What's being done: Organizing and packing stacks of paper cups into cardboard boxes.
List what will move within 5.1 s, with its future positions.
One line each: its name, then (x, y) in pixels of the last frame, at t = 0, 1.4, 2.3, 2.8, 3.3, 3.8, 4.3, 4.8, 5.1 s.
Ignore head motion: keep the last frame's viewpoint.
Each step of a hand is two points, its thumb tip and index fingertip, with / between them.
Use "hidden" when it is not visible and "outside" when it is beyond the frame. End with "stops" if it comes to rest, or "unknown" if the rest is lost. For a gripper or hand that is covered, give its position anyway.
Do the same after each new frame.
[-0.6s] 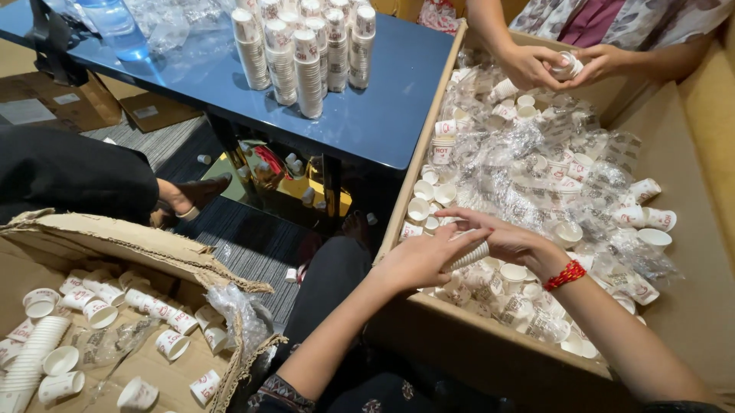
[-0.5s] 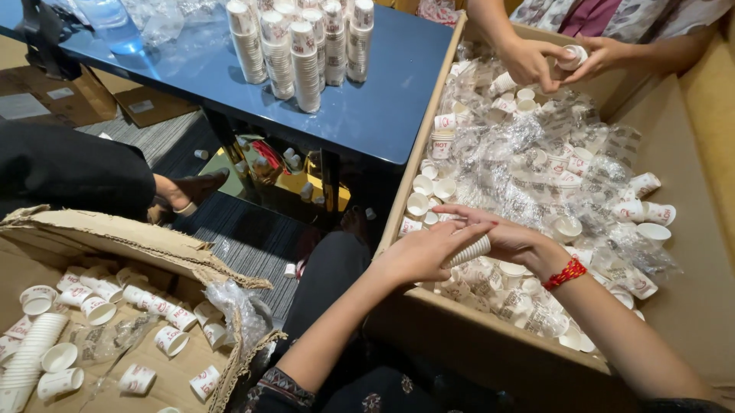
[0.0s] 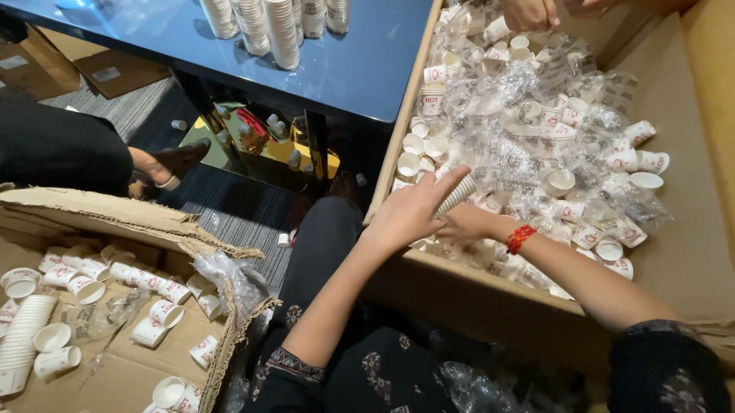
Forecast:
white paper cup with red print: hidden hidden hidden (461, 226) (493, 190) (488, 198) hidden hidden hidden
right hand: (432, 233)/(431, 215) (463, 147)/(451, 148) (472, 216)/(482, 219) (481, 244)/(480, 231) (492, 178)/(469, 162) (485, 173)/(465, 160) (474, 241)/(472, 229) (497, 248)/(502, 245) (503, 259)/(507, 257)

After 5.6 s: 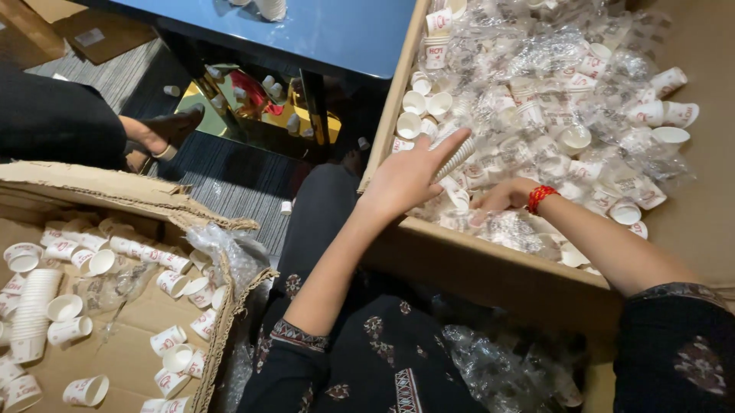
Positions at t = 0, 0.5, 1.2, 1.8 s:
stack of nested white paper cups: (454, 158) (455, 151) (470, 160) (471, 164)
left hand: (433, 188)/(465, 124) (445, 180)/(467, 113) (451, 195)/(484, 121) (449, 195)/(493, 122)
right hand: (475, 221)/(471, 207) (486, 134)/(478, 137) (478, 154)/(468, 144) (472, 163)/(460, 156)

